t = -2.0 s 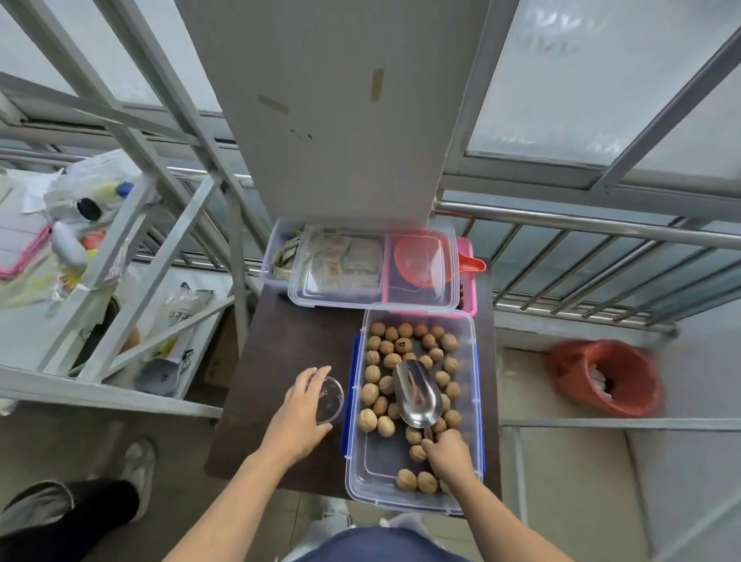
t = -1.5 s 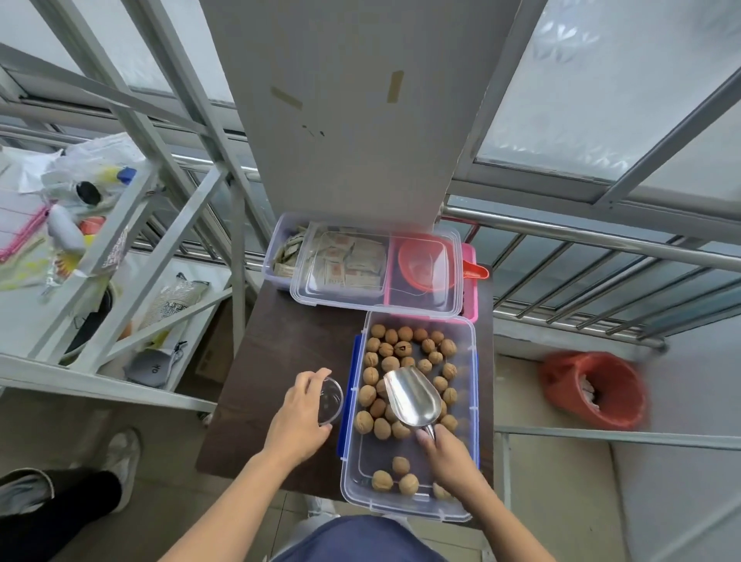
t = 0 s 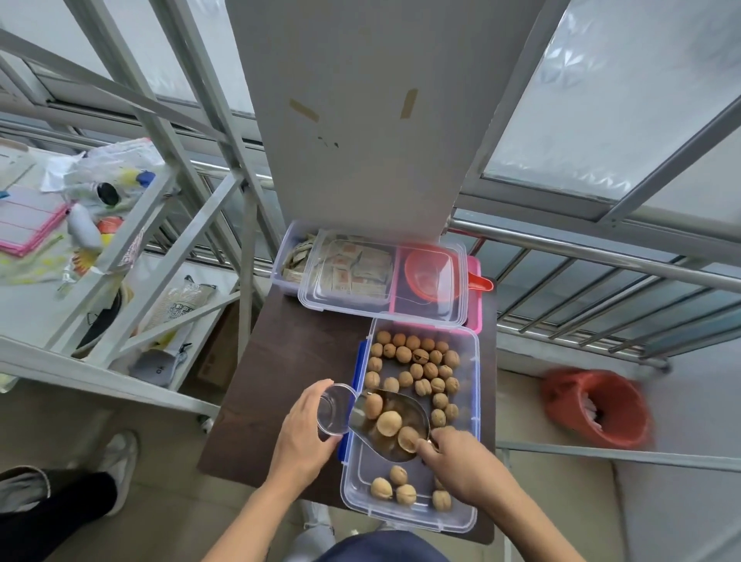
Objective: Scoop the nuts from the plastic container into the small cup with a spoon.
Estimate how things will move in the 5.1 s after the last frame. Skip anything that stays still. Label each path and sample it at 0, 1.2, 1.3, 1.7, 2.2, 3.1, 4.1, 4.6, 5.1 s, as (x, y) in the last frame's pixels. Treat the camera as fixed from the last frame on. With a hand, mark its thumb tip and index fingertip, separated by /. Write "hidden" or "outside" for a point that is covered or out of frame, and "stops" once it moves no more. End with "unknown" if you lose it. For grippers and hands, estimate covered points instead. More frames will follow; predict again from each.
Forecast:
metal scoop: (394, 425) (418, 400) (422, 390) (427, 389) (396, 438) (418, 441) (393, 385) (418, 415) (377, 420)
right hand: (420, 437)/(436, 463) (412, 411)/(403, 420) (414, 398)/(401, 405) (424, 412)/(413, 418) (416, 462)/(419, 481) (430, 456)/(436, 486) (397, 402)/(389, 413) (439, 437)/(436, 457) (407, 432)/(423, 450)

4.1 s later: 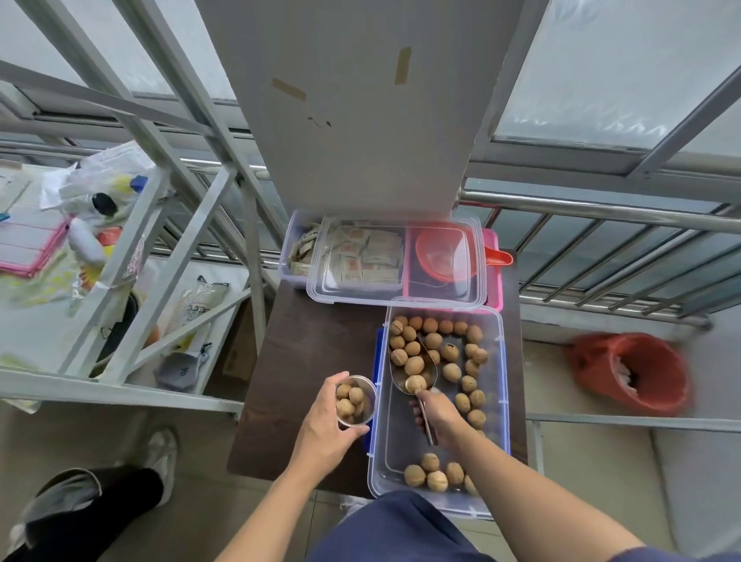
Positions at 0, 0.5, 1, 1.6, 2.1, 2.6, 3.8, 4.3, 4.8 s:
metal scoop: (415, 373) (443, 404) (400, 416) (437, 401) (461, 430) (469, 372) (393, 419) (419, 418) (459, 419)
right hand: (420, 391)/(412, 402) (467, 426)/(465, 448) (432, 427)/(450, 445) (455, 426)/(456, 454) (459, 438)/(454, 449) (464, 390)/(453, 398) (416, 422)/(429, 428) (445, 432)/(461, 448) (467, 442)/(460, 461)

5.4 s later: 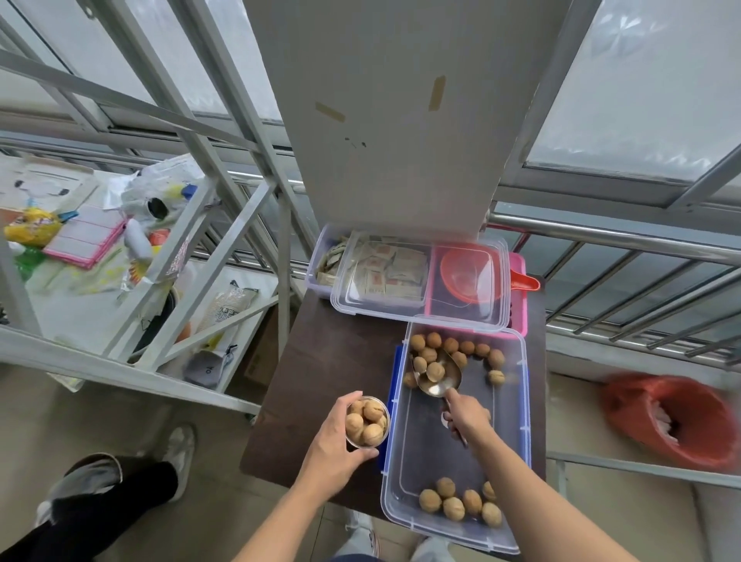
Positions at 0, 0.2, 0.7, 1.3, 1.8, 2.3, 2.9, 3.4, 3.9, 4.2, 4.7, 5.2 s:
metal scoop: (438, 375) (443, 388) (432, 444) (406, 435) (400, 438) (390, 433) (393, 445) (389, 450) (420, 454) (419, 454) (439, 443) (480, 401)
left hand: (376, 453)/(365, 396) (377, 453)/(364, 397) (379, 457)/(370, 397) (373, 452)/(358, 394) (383, 454)/(353, 392) (383, 465)/(348, 387) (368, 441)/(364, 395) (368, 423)/(366, 402) (367, 443)/(380, 418) (366, 439)/(382, 413) (372, 444)/(376, 387) (408, 423)/(399, 376)
right hand: (450, 393)/(443, 412) (457, 412)/(453, 432) (467, 472)/(474, 497) (422, 450)/(436, 460) (411, 456)/(427, 458) (431, 470)/(423, 411) (436, 486)/(430, 419) (426, 498)/(409, 414) (468, 507)/(453, 422) (464, 499)/(455, 423) (477, 488)/(473, 417) (494, 440)/(496, 455)

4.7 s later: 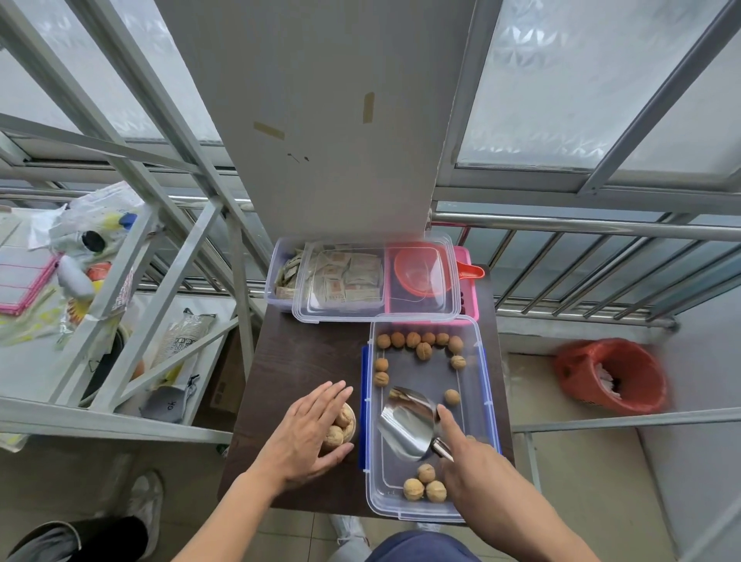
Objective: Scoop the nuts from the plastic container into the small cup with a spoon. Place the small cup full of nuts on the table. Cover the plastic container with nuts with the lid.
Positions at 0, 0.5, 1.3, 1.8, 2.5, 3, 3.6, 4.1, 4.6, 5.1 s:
metal scoop: (411, 425) (445, 383) (420, 396) stops
clear plastic container lid: (376, 278) (376, 278) (376, 278) (376, 279) (488, 280) (441, 414) (446, 419) (463, 434) stops
left hand: (351, 442)/(348, 387) (381, 413)/(367, 372) (379, 383)/(387, 378) (381, 321)/(390, 302) (417, 280)/(388, 264) (422, 444)/(393, 394) (400, 472)/(382, 447) (411, 442)/(390, 428) (410, 443)/(370, 426) (413, 448)/(384, 431)
right hand: (449, 458)/(438, 396) (461, 417)/(465, 430) (432, 447)/(443, 420) (464, 436)/(450, 420) (516, 361)/(540, 319) (483, 434)/(490, 419) (491, 431)/(497, 424) (511, 451)/(515, 449) (508, 450)/(518, 432) (507, 445)/(519, 416)

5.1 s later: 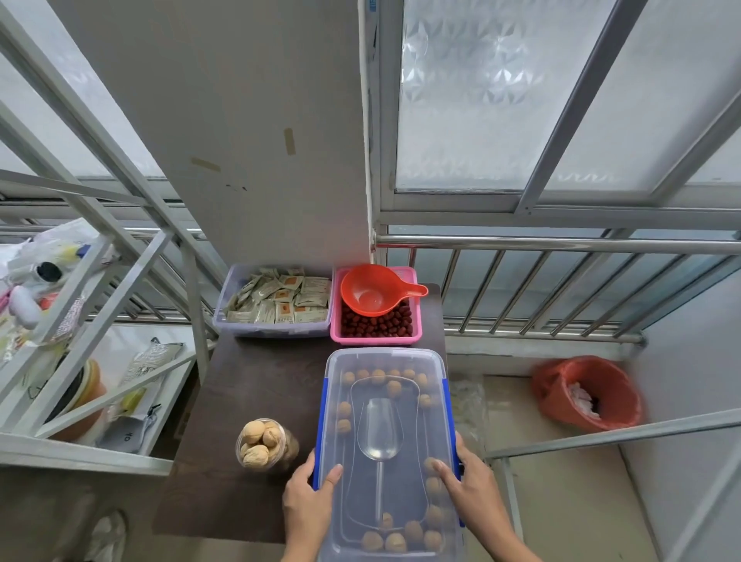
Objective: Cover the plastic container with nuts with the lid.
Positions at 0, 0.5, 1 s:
clear plastic container lid: (387, 452) (380, 439) (341, 399)
left hand: (340, 466)/(316, 451) (330, 450)/(307, 434) (306, 183)/(291, 135)
right hand: (433, 460)/(450, 430) (423, 443)/(433, 416) (416, 182)/(446, 114)

